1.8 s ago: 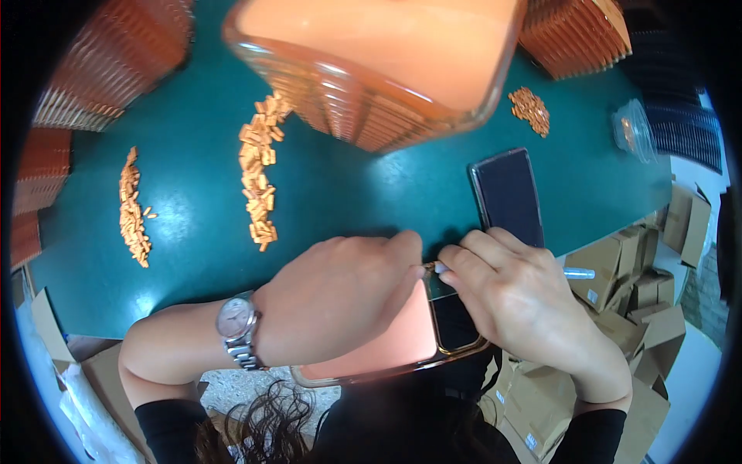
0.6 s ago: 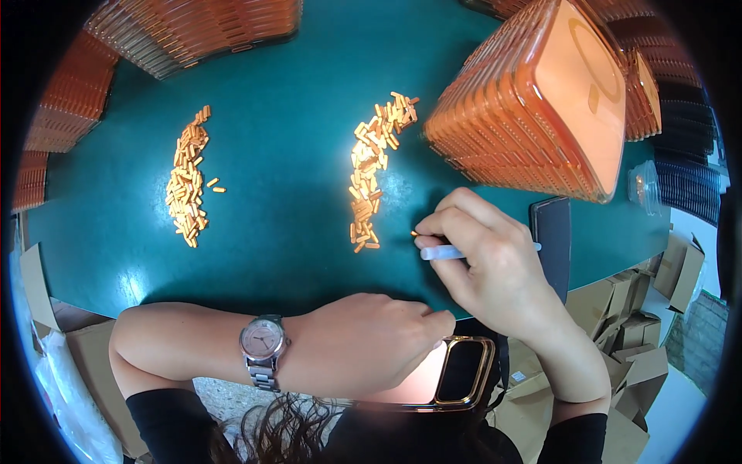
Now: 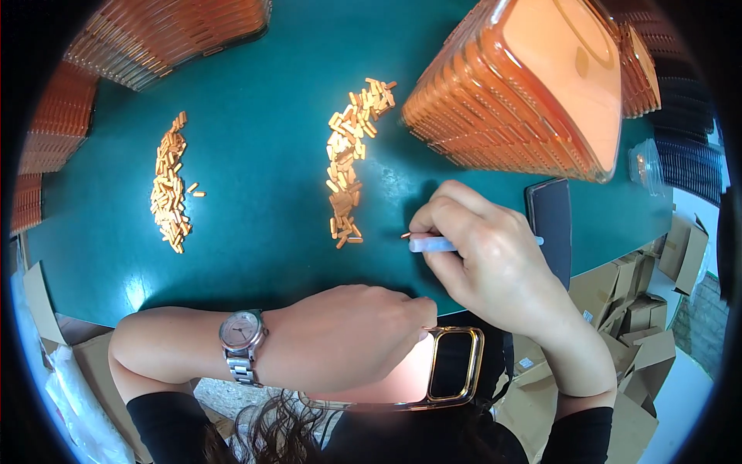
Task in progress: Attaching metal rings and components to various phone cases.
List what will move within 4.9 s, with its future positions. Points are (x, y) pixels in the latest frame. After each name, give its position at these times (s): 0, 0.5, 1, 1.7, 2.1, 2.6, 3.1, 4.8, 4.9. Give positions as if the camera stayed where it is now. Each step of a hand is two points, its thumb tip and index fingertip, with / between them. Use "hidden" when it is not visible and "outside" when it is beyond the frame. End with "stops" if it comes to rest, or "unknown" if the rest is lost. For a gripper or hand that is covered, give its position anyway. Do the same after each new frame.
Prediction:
orange phone case with gold rim: (400, 371) (395, 365) (396, 359) (391, 359) (401, 367) (427, 365) (438, 356) (408, 364) (401, 360)
light blue pen-like tool: (475, 242) (504, 304) (491, 308) (504, 308) (512, 294) (286, 169) (265, 157) (500, 297) (492, 299)
left hand: (416, 339)/(425, 324) (409, 316)/(404, 308) (410, 316)/(395, 306) (396, 318)/(393, 308) (420, 319)/(407, 306) (449, 313)/(448, 312) (438, 316)/(455, 301) (422, 312)/(406, 302) (404, 315)/(390, 304)
right hand: (433, 242)/(429, 232) (455, 316)/(461, 307) (448, 318)/(455, 308) (452, 322)/(436, 288) (447, 323)/(444, 298) (237, 184)/(228, 172) (225, 175)/(224, 165) (466, 319)/(467, 302) (454, 320)/(458, 304)

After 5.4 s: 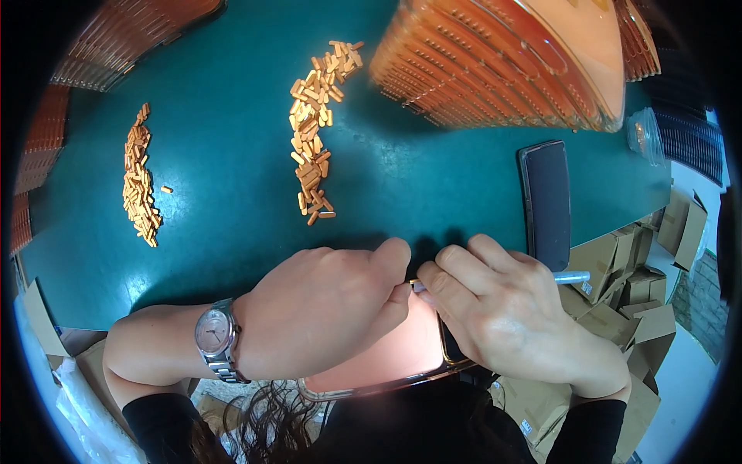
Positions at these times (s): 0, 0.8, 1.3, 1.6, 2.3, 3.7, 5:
orange phone case with gold rim: (394, 343) (473, 273) outside outside stops
orange phone case with gold rim: hidden (634, 20) (634, 20) (634, 20) (634, 20) (587, 354) (335, 397)
light blue pen-like tool: (503, 282) (635, 234) (595, 192) (591, 197) (588, 194) hidden (242, 159)
left hand: (388, 299)/(373, 285) outside unknown
right hand: (452, 308)/(439, 279) (605, 199)/(631, 173) (578, 160)/(584, 149) (577, 165)/(582, 154) (573, 159)/(576, 153) (577, 295)/(634, 266) (198, 174)/(203, 166)

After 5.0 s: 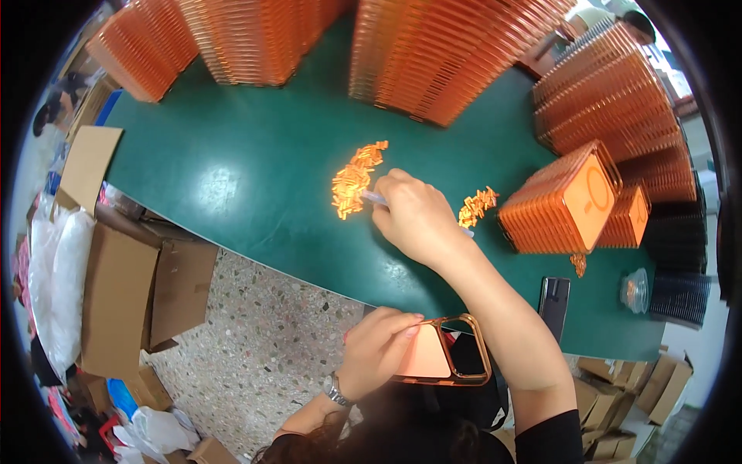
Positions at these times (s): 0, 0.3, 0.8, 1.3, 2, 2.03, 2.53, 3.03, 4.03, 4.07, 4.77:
orange phone case with gold rim: (431, 353) (464, 348) (498, 340) (491, 340) (502, 338) (501, 337) (497, 338) (497, 336) (496, 341) (499, 341) (506, 352)
light blue pen-like tool: (417, 215) (517, 282) (540, 315) (522, 303) (535, 309) (534, 310) (537, 306) (535, 311) (521, 288) (521, 288) (542, 317)
small orange button piece: hidden hidden hidden hidden hidden hidden hidden hidden (479, 282) (479, 282) (516, 315)
left hand: (412, 328)/(415, 315) (438, 324)/(444, 314) (471, 313)/(471, 307) (468, 313)/(468, 307) (482, 314)/(470, 316) (482, 313)/(470, 316) (477, 317)/(473, 319) (475, 316)/(474, 315) (456, 343)/(463, 325) (459, 344)/(468, 326) (470, 336)/(479, 326)
right hand: (386, 203)/(391, 202) (480, 279)/(486, 274) (514, 320)/(517, 312) (494, 313)/(496, 303) (499, 318)/(495, 302) (500, 320)/(496, 305) (505, 320)/(498, 298) (503, 322)/(498, 303) (489, 290)/(490, 282) (488, 291)/(490, 283) (524, 320)/(527, 314)

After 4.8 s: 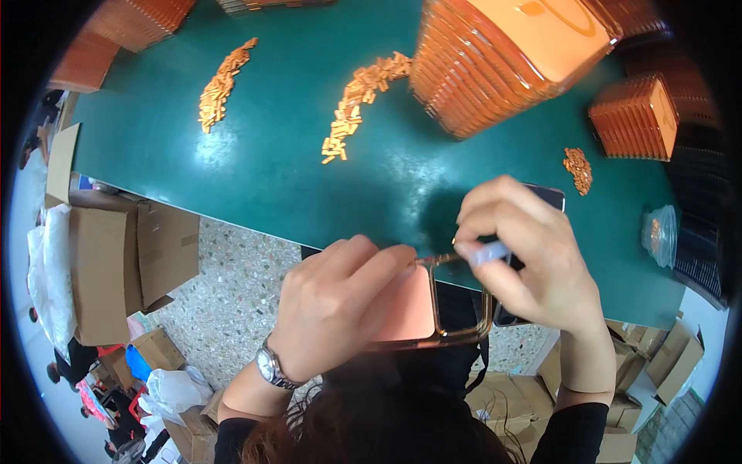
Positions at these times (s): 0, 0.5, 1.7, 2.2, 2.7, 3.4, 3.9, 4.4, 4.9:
orange phone case with gold rim: (412, 306) (431, 293) (432, 289) (435, 289) (426, 290) (428, 288) (441, 282) (437, 284) (434, 283)
light blue pen-like tool: (504, 248) (520, 248) (531, 255) (529, 257) (581, 248) (594, 231) (549, 262) (522, 250) (538, 244)
left hand: (385, 271)/(399, 257) (432, 256)/(424, 253) (433, 254)/(424, 254) (430, 253)/(423, 252) (408, 249)/(410, 241) (405, 249)/(413, 240) (439, 246)/(429, 241) (437, 242)/(427, 240) (438, 234)/(425, 233)
right hand: (471, 251)/(472, 241) (465, 264)/(475, 257) (473, 265)/(466, 226) (468, 262)/(465, 234) (556, 229)/(558, 200) (582, 220)/(580, 210) (523, 249)/(528, 242) (479, 247)/(479, 234) (480, 249)/(480, 206)

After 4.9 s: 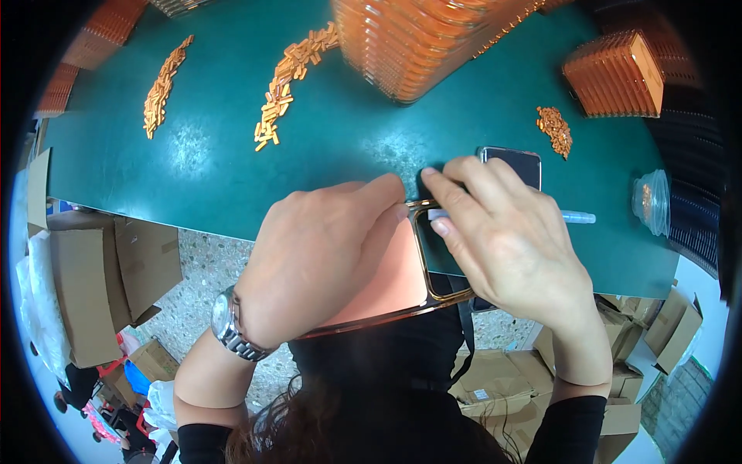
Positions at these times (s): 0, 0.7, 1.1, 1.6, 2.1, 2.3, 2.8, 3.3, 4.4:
orange phone case with gold rim: (392, 269) (399, 253) (505, 224) outside outside stops
orange phone case with gold rim: (648, 72) (648, 72) (648, 72) (648, 72) (648, 72) (642, 71) (663, 120) (360, 273) (381, 270)
light blue pen-like tool: (512, 216) (558, 225) (629, 183) (608, 186) (603, 190) (602, 185) (607, 189) (582, 199) (576, 188)
tiny orange button piece: hidden hidden hidden hidden hidden hidden hidden (546, 149) (549, 168)
left hand: (392, 213)/(378, 213) (394, 291)/(411, 226) (502, 390)/(444, 149) unknown
right hand: (444, 227)/(440, 178) (470, 231)/(481, 200) (606, 147)/(627, 125) (596, 148)/(598, 143) (586, 153)/(591, 148) (585, 150)/(589, 143) (594, 153)/(596, 149) (549, 176)/(549, 159) (556, 171)/(557, 169)

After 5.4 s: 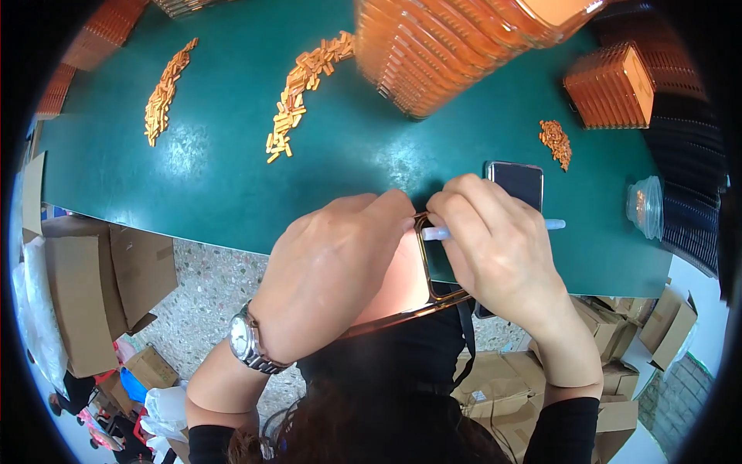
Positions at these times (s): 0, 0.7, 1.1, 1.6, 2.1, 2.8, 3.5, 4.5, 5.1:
orange phone case with gold rim: (397, 278) (393, 279) (397, 278) (363, 339) (353, 336) (332, 299) (350, 281) (354, 284) (356, 284)
light blue pen-like tool: (494, 229) (515, 231) (513, 229) (421, 185) (429, 166) (423, 179) (428, 222) (450, 213) (456, 219)
small orange button piece: hidden hidden hidden (298, 153) (340, 177) (338, 184) hidden hidden hidden
left hand: (393, 226)/(391, 223) (391, 226)/(392, 220) (391, 226)/(392, 223) (340, 307)/(340, 296) (332, 305)/(340, 292) (307, 270)/(304, 260) (317, 235)/(313, 233) (347, 232)/(317, 238) (337, 240)/(333, 236)
right hand: (442, 233)/(451, 220) (449, 236)/(445, 203) (448, 231)/(448, 212) (374, 198)/(314, 161) (382, 180)/(340, 160) (368, 183)/(363, 171) (360, 245)/(378, 233) (393, 233)/(370, 202) (394, 244)/(374, 206)

